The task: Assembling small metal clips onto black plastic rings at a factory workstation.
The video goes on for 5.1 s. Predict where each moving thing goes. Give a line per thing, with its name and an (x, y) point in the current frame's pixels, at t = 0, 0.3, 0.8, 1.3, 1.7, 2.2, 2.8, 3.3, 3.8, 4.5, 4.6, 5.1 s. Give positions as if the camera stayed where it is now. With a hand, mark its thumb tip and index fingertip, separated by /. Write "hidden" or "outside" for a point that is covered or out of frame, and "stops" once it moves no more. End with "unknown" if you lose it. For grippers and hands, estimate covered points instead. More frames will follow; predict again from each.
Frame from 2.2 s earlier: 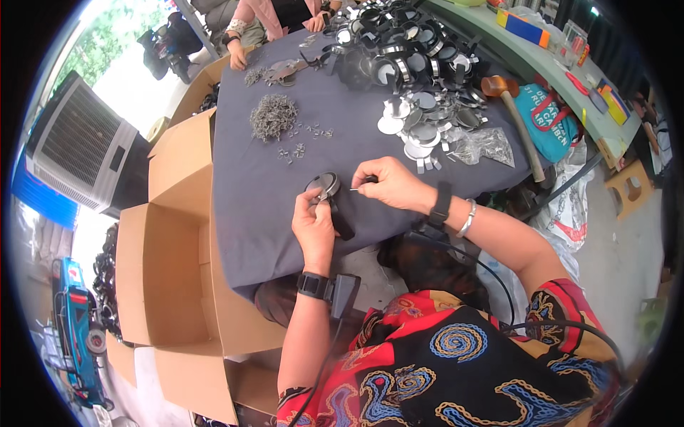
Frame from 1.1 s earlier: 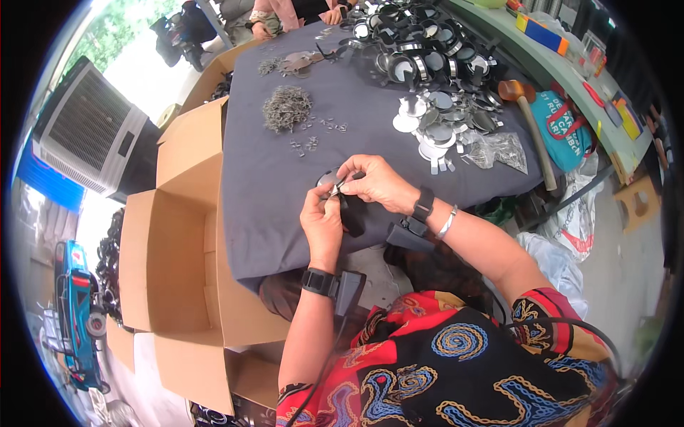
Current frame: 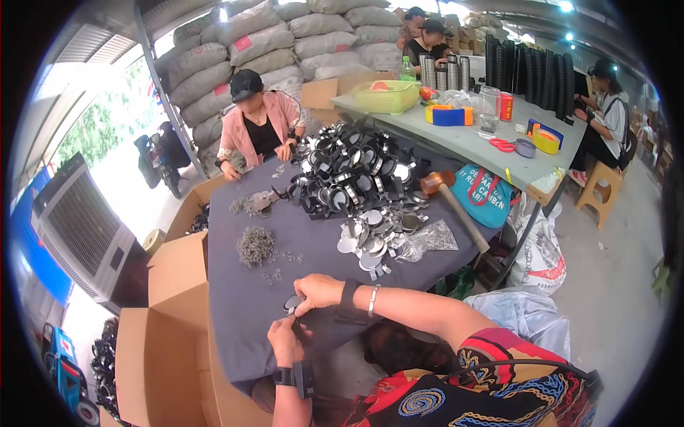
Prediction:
black plastic ring with handle and metal lid: (295, 307) (305, 310) (312, 307) (306, 306) (300, 314) (299, 300) hidden hidden hidden hidden hidden hidden
small black pressing pad: hidden hidden (319, 299) hidden hidden hidden hidden hidden (317, 313) (324, 306) (323, 306) hidden
left hand: (290, 315)/(292, 316) (295, 316)/(293, 318) (304, 313)/(301, 317) (306, 315)/(301, 315) (306, 316)/(298, 317) (287, 314)/(287, 312) (299, 317)/(300, 316) (295, 317)/(298, 316) outside outside outside outside
right hand: (300, 316)/(304, 295) (319, 294)/(315, 295) (320, 309)/(314, 301) (314, 309)/(312, 301) (302, 310)/(298, 303) (312, 297)/(312, 297) (361, 166)/(364, 166) (324, 274)/(324, 268) (310, 321)/(313, 317) (320, 308)/(322, 308) (318, 307)/(322, 307) (319, 317)/(321, 313)

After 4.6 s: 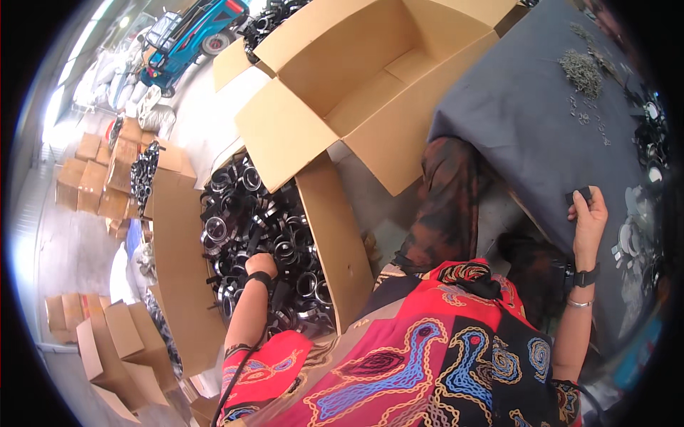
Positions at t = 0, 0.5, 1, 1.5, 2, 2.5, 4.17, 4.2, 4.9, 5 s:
black plastic ring with handle: hidden hidden hidden (564, 182) (578, 165) (577, 164) (573, 159) (574, 160) (575, 166) (574, 167)
round metal lid with tab: hidden hidden hidden hidden (630, 242) (624, 237) (594, 160) (595, 161) (586, 160) (585, 161)
left hand: (270, 265)/(268, 264) (285, 236)/(281, 234) (308, 145)/(302, 140) (556, 182)/(569, 172) (574, 183)/(581, 157) (570, 179)/(578, 158) (573, 186)/(580, 159) (573, 186)/(580, 160) (568, 173)/(574, 167) (567, 176)/(574, 169)
right hand: (576, 190)/(577, 195) (566, 194)/(569, 193) (568, 186)/(563, 192) (575, 197)/(562, 209) (563, 188)/(557, 192) (613, 259)/(617, 254) (582, 178)/(586, 177) (582, 178)/(586, 178) (604, 140)/(606, 136) (592, 147)/(593, 145)

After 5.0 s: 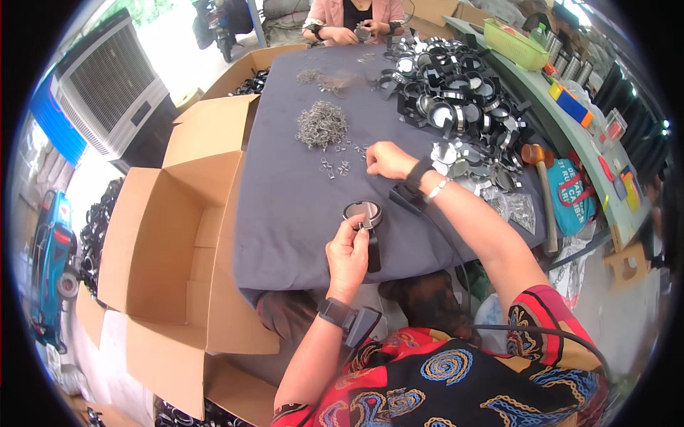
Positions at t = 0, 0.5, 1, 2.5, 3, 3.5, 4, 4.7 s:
small wire spring clip: hidden hidden (370, 148) (365, 222) (354, 224) hidden hidden hidden
right hand: (370, 172)/(370, 168) (372, 141)/(375, 137) (372, 146)/(375, 146) (374, 227)/(374, 224) (367, 227)/(366, 226) (478, 209)/(477, 210) (480, 212)/(480, 209) (379, 216)/(377, 217)

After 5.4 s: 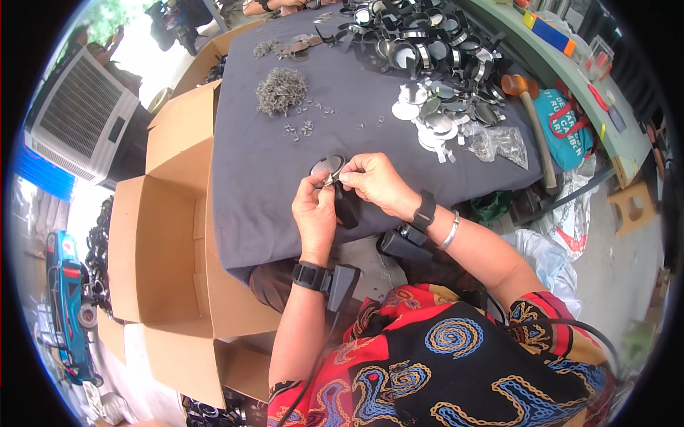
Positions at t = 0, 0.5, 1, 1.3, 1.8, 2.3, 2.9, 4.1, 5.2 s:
black plastic ring with handle: (329, 172) (335, 173) (335, 171) (333, 176) (326, 180) (315, 186) (327, 174) hidden hidden
small black pressing pad: hidden hidden (369, 163) (375, 172) (344, 177) (319, 174) hidden (353, 182) hidden
left hand: (327, 186)/(328, 174) (332, 184)/(331, 175) (331, 181)/(318, 174) (323, 183)/(320, 184) (318, 185)/(316, 189) (321, 189)/(309, 186) (310, 191)/(307, 190) (227, 341)/(229, 349) (226, 410)/(223, 410)
right hand: (341, 175)/(340, 178) (348, 181)/(358, 171) (371, 174)/(368, 160) (385, 173)/(380, 169) (336, 183)/(332, 175) (318, 183)/(314, 172) (349, 170)/(347, 174) (349, 186)/(353, 180) (362, 176)/(362, 177)

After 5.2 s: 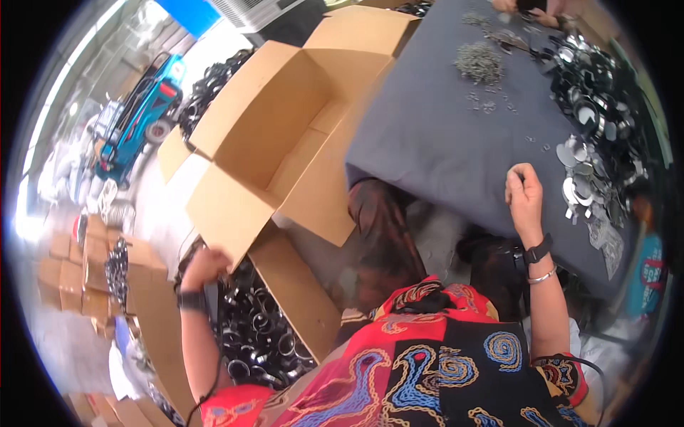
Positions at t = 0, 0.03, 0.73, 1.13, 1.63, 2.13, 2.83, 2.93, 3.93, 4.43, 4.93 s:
black plastic ring with handle: (218, 271) (230, 259) (478, 153) (497, 158) (497, 158) (496, 159) (494, 160) (494, 161) (494, 158) (496, 165) (495, 156)
round metal lid with tab: hidden hidden (573, 193) (573, 193) (568, 192) (549, 204) (504, 147) (505, 148) (505, 148) (502, 156) (501, 148)
left hand: (231, 275)/(227, 273) (236, 254)/(235, 253) (448, 147)/(447, 132) (496, 186)/(498, 153) (496, 182)/(498, 153) (495, 182)/(492, 149) (499, 186)/(487, 139) (499, 185)/(489, 140) (494, 175)/(497, 159) (490, 174)/(495, 167) (489, 164)/(495, 158)
right hand: (508, 176)/(507, 176) (509, 174)/(508, 176) (478, 212)/(492, 216) (490, 200)/(490, 198) (562, 211)/(572, 214) (551, 231)/(555, 229) (506, 167)/(511, 165) (505, 171)/(510, 169) (501, 173)/(505, 171) (524, 141)/(522, 140) (519, 159)/(521, 159)

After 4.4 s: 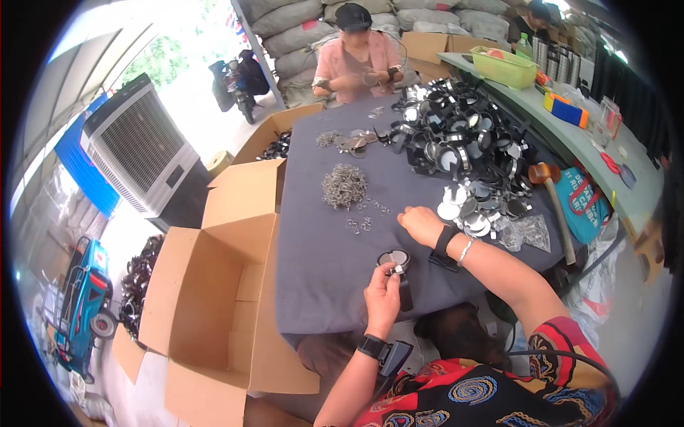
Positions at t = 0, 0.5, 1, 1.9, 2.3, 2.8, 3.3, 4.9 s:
small wire spring clip: hidden (404, 255) (394, 269) hidden hidden hidden hidden hidden
left hand: (394, 274)/(394, 266) (389, 269)/(390, 260) (392, 271)/(393, 261) (388, 271)/(389, 264) (389, 272)/(388, 263) (380, 273)/(381, 267) (380, 271)/(380, 262) (384, 269)/(385, 261)
right hand: (408, 224)/(407, 224) (408, 248)/(410, 247) (404, 269)/(405, 267) (497, 240)/(499, 240) (490, 247)/(492, 244) (481, 240)/(482, 235) (426, 258)/(423, 256) (395, 264)/(397, 254)

